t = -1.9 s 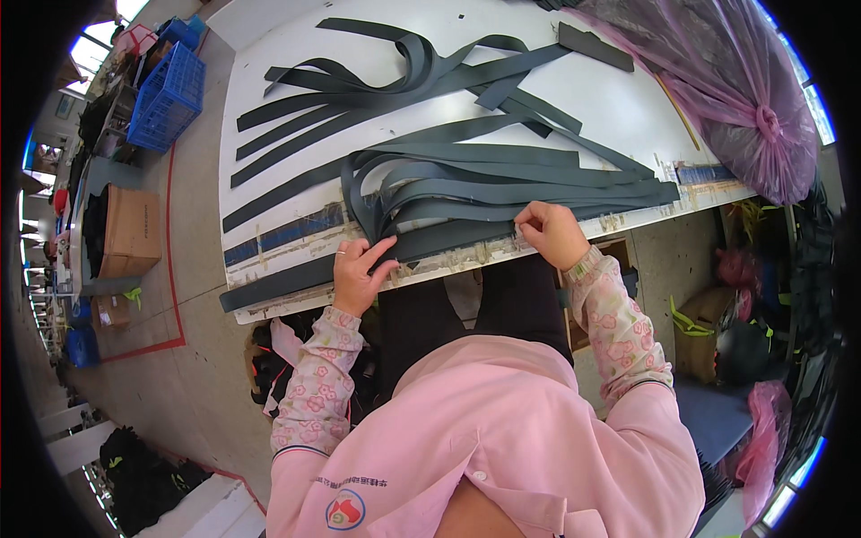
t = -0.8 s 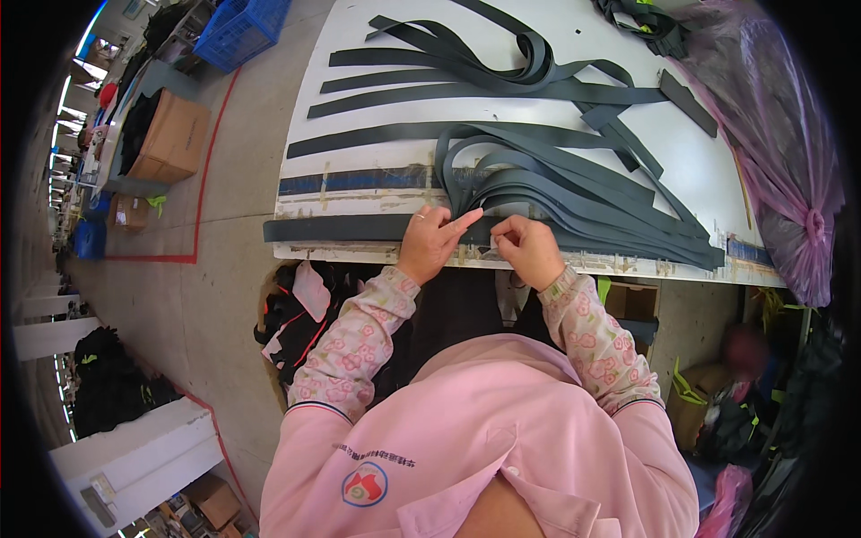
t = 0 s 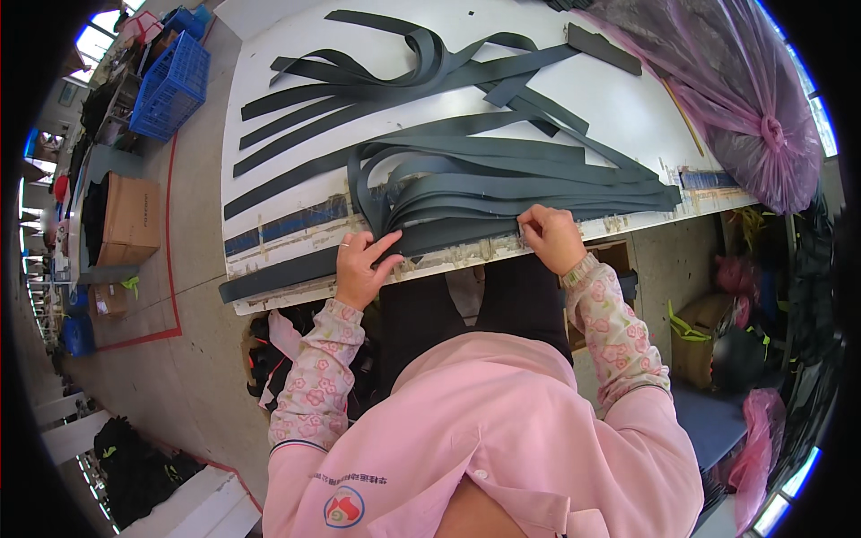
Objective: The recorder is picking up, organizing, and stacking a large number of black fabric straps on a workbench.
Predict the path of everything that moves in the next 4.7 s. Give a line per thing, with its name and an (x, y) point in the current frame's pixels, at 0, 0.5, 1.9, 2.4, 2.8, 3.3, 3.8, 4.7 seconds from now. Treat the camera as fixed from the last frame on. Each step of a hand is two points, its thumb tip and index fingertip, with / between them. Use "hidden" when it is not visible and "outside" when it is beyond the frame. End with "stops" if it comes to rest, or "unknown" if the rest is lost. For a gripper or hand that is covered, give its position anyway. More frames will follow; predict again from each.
large bundle of dark fabric straps: (457, 202) (444, 201) (449, 192) (456, 191) (456, 191) (460, 179) (428, 185) (428, 184)
small white chalk piece: (521, 229) (455, 272) (530, 224) (521, 228) (523, 222) (423, 219) (412, 250) (413, 239)
left hand: (401, 260)/(399, 235) (393, 251)/(405, 230) (397, 257)/(397, 228) (400, 259)/(397, 229) (399, 255)/(397, 228) (383, 252)/(396, 231) (399, 249)/(405, 228) (400, 250)/(404, 226)
right hand: (526, 226)/(526, 221) (457, 277)/(440, 260) (536, 221)/(536, 219) (528, 223)/(528, 220) (528, 220)/(528, 216) (428, 215)/(422, 184) (421, 250)/(418, 245) (416, 242)/(419, 231)

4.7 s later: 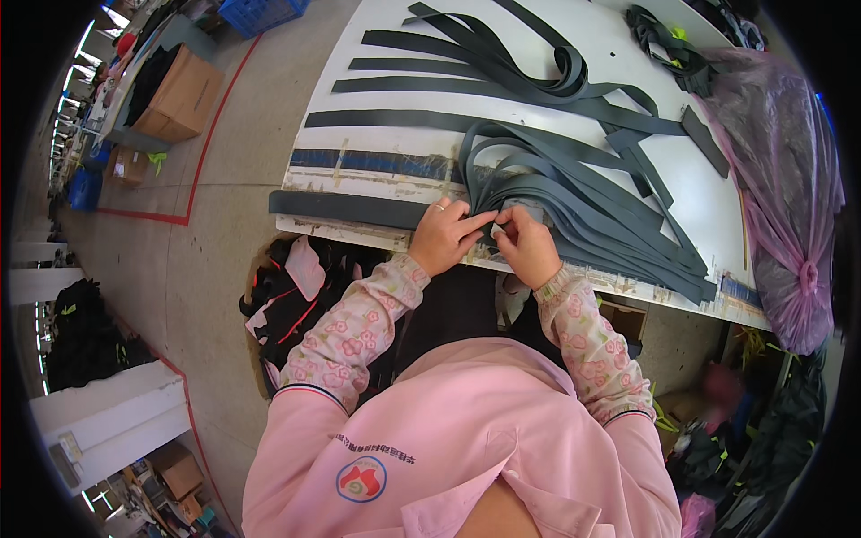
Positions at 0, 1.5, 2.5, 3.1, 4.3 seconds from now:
large bundle of dark fabric straps: (533, 187) (553, 190) (550, 191) (531, 184) (552, 193)
small white chalk piece: (495, 230) (599, 261) (583, 257) (485, 235) (593, 260)
right hand: (497, 234)/(504, 226) (602, 263)/(604, 260) (585, 260)/(584, 252) (490, 237)/(493, 231) (597, 262)/(598, 260)

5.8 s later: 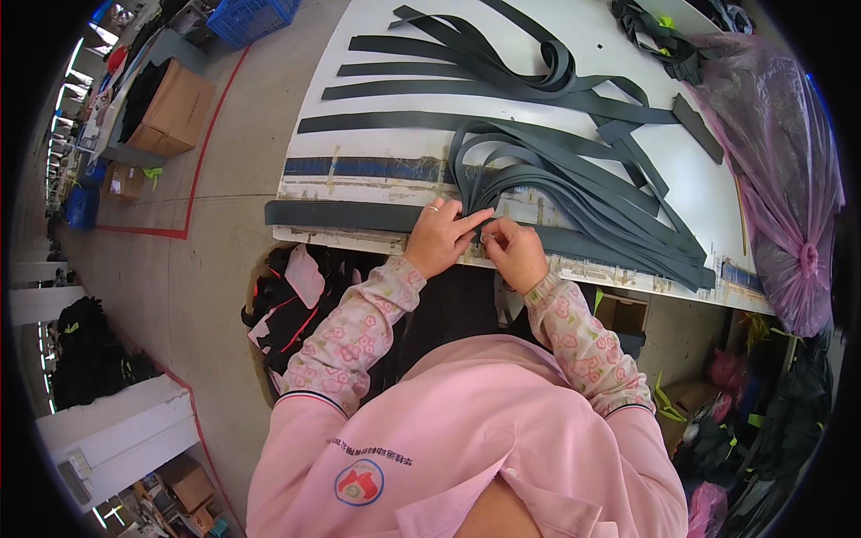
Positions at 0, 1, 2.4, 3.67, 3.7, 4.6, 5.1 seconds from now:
large bundle of dark fabric straps: (522, 179) (540, 182) (533, 182) (544, 194) (545, 194) (550, 202) (543, 188)
small white chalk piece: (483, 238) (596, 254) (509, 230) (587, 253) (587, 253) (549, 276) (498, 228)
right hand: (488, 240)/(488, 234) (601, 255)/(601, 253) (512, 236)/(515, 207) (594, 256)/(595, 253) (593, 256)/(594, 253) (555, 280)/(549, 262) (500, 233)/(501, 216)

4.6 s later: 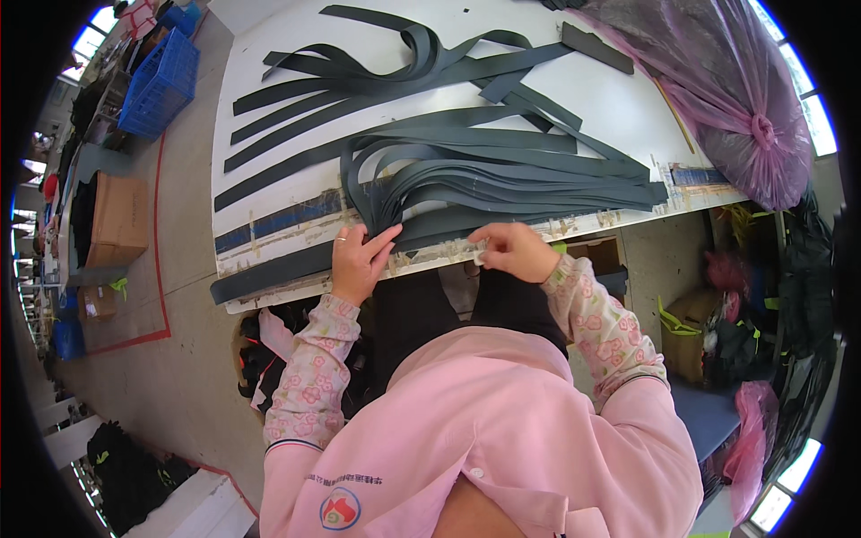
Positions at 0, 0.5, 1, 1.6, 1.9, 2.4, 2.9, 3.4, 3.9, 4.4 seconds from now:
large bundle of dark fabric straps: (451, 187) (438, 176) (415, 178) (430, 174) (439, 178) (442, 179) (444, 182) (442, 186) (419, 181) (426, 180)
small white chalk piece: (479, 257) (410, 233) (397, 249) (510, 214) (511, 219) (511, 221) (499, 227) (403, 235) (396, 250) (467, 228)
right hand: (486, 260)/(475, 244) (414, 237)/(409, 220) (404, 248)/(402, 241) (512, 216)/(512, 212) (517, 219)/(518, 215) (516, 219)/(516, 215) (502, 231)/(499, 222) (402, 239)/(395, 213) (403, 250)/(403, 244) (470, 231)/(465, 214)

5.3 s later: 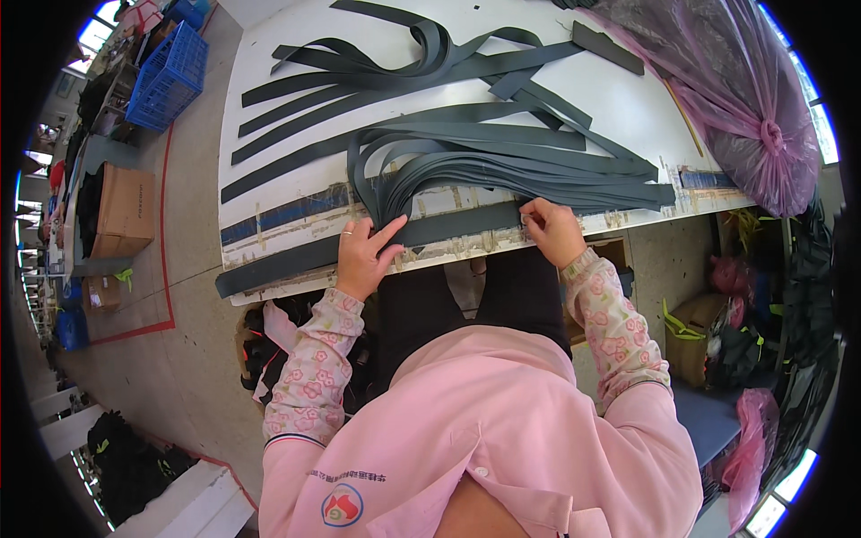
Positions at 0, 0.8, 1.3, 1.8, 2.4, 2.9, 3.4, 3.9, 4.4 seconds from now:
large bundle of dark fabric straps: (457, 172) (436, 176) (435, 174) (440, 175) (459, 182) (461, 181) (468, 179) (439, 179) (439, 180)
small white chalk piece: (523, 221) (426, 227) (407, 242) (506, 218) (523, 223) (528, 220) (422, 228) (412, 244) (407, 245)
right hand: (528, 218)/(527, 211) (430, 230)/(424, 202) (413, 243)/(412, 236) (510, 222)/(505, 199) (530, 220)/(526, 212) (533, 219)/(529, 212) (424, 228)/(419, 199) (416, 244)/(414, 238) (413, 242)/(411, 237)

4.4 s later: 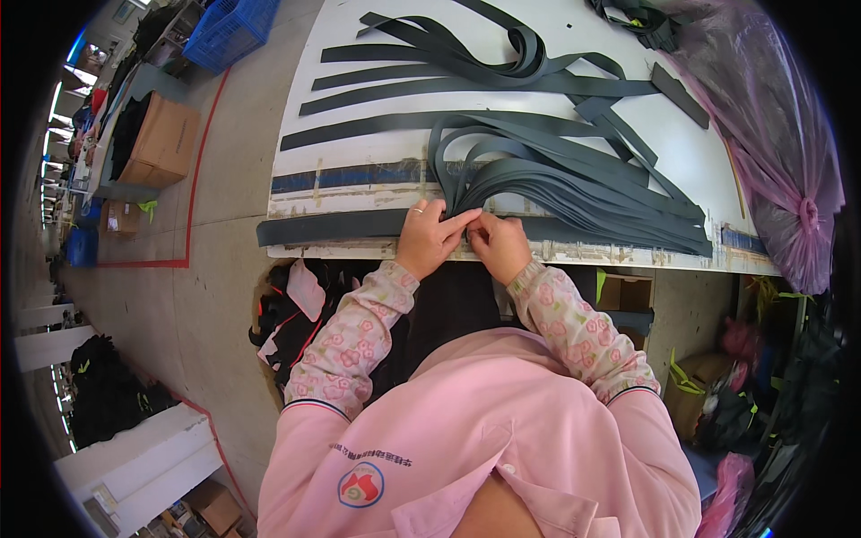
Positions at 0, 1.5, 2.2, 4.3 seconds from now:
large bundle of dark fabric straps: (514, 180) (514, 188) (522, 172) (635, 341)
small white chalk piece: (467, 235) (580, 242) (521, 239) (551, 238)
left hand: (461, 231)/(479, 211) (458, 240)/(475, 214) (454, 207)/(476, 185) (514, 178)/(514, 160)
right hand: (473, 234)/(472, 229) (586, 245)/(585, 242) (519, 237)/(522, 226) (580, 356)/(585, 352)

